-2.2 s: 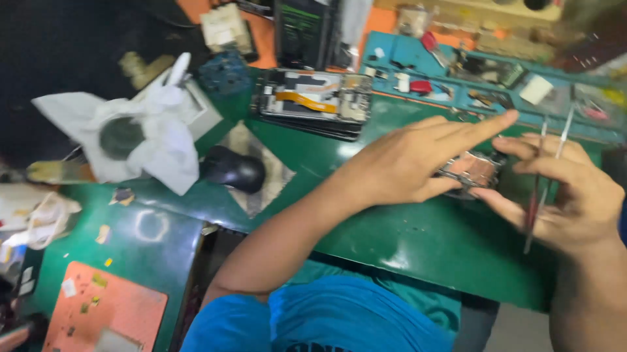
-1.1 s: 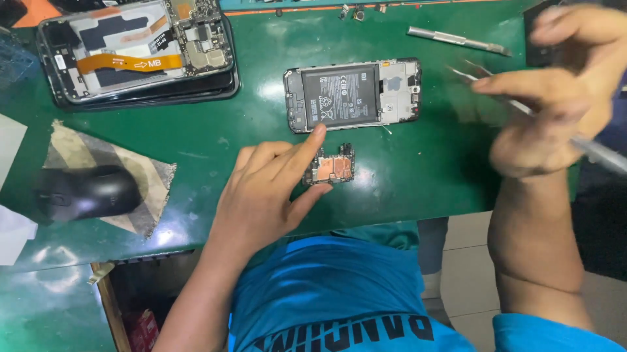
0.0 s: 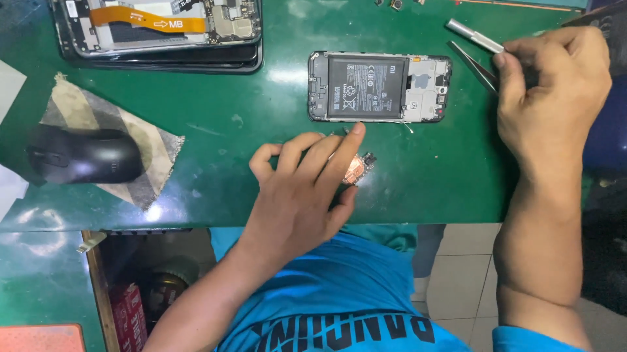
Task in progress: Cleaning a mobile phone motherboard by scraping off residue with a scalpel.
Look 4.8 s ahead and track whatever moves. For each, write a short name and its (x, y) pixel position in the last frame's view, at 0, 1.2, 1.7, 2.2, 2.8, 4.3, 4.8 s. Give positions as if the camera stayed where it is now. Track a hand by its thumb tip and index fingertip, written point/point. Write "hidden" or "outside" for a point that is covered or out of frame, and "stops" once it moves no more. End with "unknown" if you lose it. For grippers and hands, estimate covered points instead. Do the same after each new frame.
small phone motherboard with copper shield: (353, 167) (337, 174) (289, 189) stops
silver-handled scalpel: (495, 47) (446, 248) hidden hidden (83, 238) (53, 176) (60, 178)
black computer mouse: (85, 155) (85, 155) (85, 155) (85, 155) (73, 147) (91, 123) (92, 125)
left hand: (349, 184)/(359, 129) (343, 198)/(348, 138) (488, 253)/(497, 215) (317, 287)/(309, 218) (234, 177)/(241, 175) (255, 228)/(241, 241) (249, 236)/(237, 244)
right hand: (505, 54)/(511, 48) (443, 236)/(429, 206) unknown

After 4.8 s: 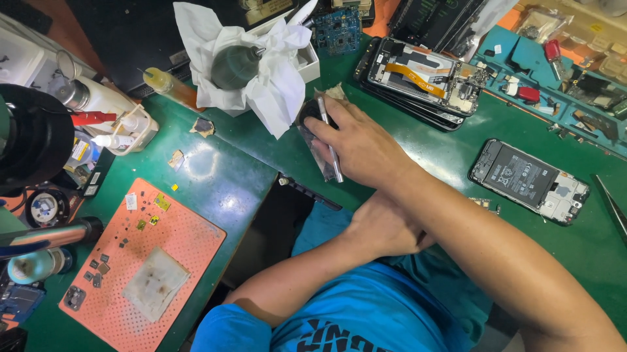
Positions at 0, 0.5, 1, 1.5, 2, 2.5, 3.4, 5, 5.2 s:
small phone motherboard with copper shield: (481, 204) (481, 204) (481, 204) (481, 204) (481, 204) (481, 204) (501, 201) (485, 215) (485, 214)
silver-handled scalpel: (330, 138) (328, 137) (333, 133) (329, 135) (335, 134) (611, 284) (541, 270) (571, 285) (550, 282)
black computer mouse: (315, 119) (314, 118) (317, 116) (316, 116) (316, 119) (327, 125) stops
left hand: (441, 224)/(415, 229) (439, 223)/(415, 227) (440, 222)/(418, 226) (440, 221)/(413, 228) (444, 221)/(415, 227) (462, 220)/(462, 198) (495, 216)/(499, 186) (475, 231)/(499, 184) (476, 229)/(501, 183)
right hand: (314, 140)/(307, 121) (314, 140)/(306, 121) (317, 140)/(312, 112) (314, 138)/(306, 119) (313, 145)/(308, 113) (606, 272)/(588, 234) (523, 253)/(518, 236) (561, 267)/(567, 248) (539, 261)/(556, 243)

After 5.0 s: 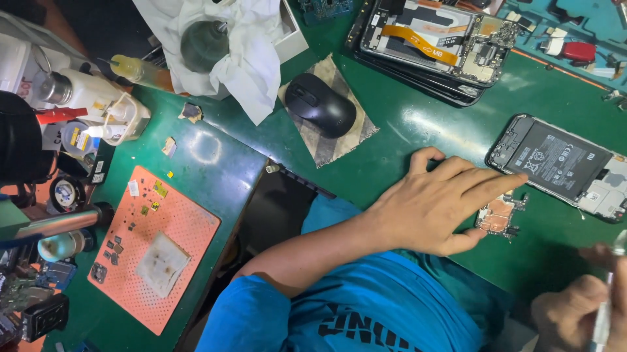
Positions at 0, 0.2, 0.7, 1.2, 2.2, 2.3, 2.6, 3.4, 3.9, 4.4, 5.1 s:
small phone motherboard with copper shield: (498, 213) (498, 212) (497, 212) (498, 210) (505, 208) (499, 204) (497, 203) (500, 204) (500, 204) (502, 199) (517, 193)
silver-handled scalpel: (606, 303) (575, 299) (577, 286) (573, 288) (573, 288) (567, 284) (563, 288) (562, 289) (560, 288) (562, 287) (574, 279)
left hand: (487, 231)/(519, 177) (488, 228)/(521, 176) (485, 229)/(521, 175) (484, 226)/(521, 172) (492, 228)/(528, 173) (486, 225)/(523, 170) (485, 221)/(520, 166) (486, 221)/(522, 168) (488, 222)/(524, 169) (488, 219)/(523, 168) (497, 210)/(528, 164)
right hand: (595, 281)/(609, 257) (566, 272)/(591, 253) (565, 263)/(590, 240) (564, 262)/(580, 240) (564, 266)/(562, 247) (558, 262)/(555, 244) (547, 256)/(546, 242) (552, 258)/(543, 241) (551, 256)/(543, 242) (550, 259)/(541, 242) (559, 256)/(550, 240)

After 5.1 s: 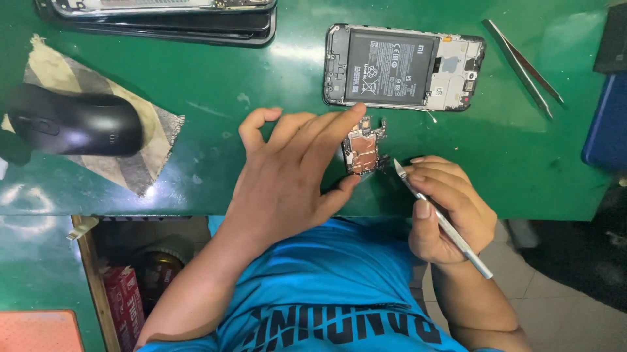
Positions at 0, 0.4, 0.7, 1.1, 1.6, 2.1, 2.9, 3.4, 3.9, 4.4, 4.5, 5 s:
silver-handled scalpel: (444, 221) (445, 220) (444, 221) (416, 222) (399, 222) (394, 220) (390, 219) (388, 217) (387, 217) (387, 219) stops
left hand: (355, 172)/(357, 111) (354, 173)/(357, 108) (353, 172)/(359, 110) (356, 174)/(356, 107) (352, 169)/(355, 106) (351, 164)/(358, 104) (354, 165)/(358, 103) (355, 164)/(359, 103) stops
right hand: (423, 203)/(414, 181) (422, 202)/(414, 181) (421, 202)/(413, 181) (393, 202)/(391, 183) (377, 200)/(373, 182) (371, 197)/(368, 180) (366, 195)/(366, 178) (366, 193)/(364, 176) (366, 194)/(364, 177) (368, 196)/(365, 179) (367, 196)/(365, 180) (368, 201)/(365, 184)

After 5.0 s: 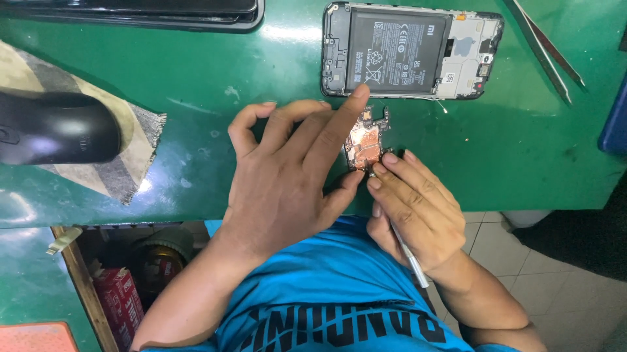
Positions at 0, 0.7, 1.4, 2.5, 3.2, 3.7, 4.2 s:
small phone motherboard with copper shield: (365, 141) (365, 141) (365, 142) (365, 141) (358, 142) (347, 176) (343, 188)
silver-handled scalpel: (395, 228) (397, 230) (402, 230) (414, 228) (431, 226) (490, 227) (467, 253)
left hand: (360, 161)/(362, 94) (358, 161)/(361, 94) (356, 163)/(360, 93) (360, 163)/(361, 93) (364, 163)/(354, 84) (356, 204)/(346, 164) (341, 204)/(340, 177)
right hand: (372, 204)/(369, 185) (373, 208)/(370, 188) (377, 209)/(373, 188) (392, 209)/(383, 189) (409, 206)/(409, 189) (485, 216)/(459, 179) (444, 245)/(442, 207)

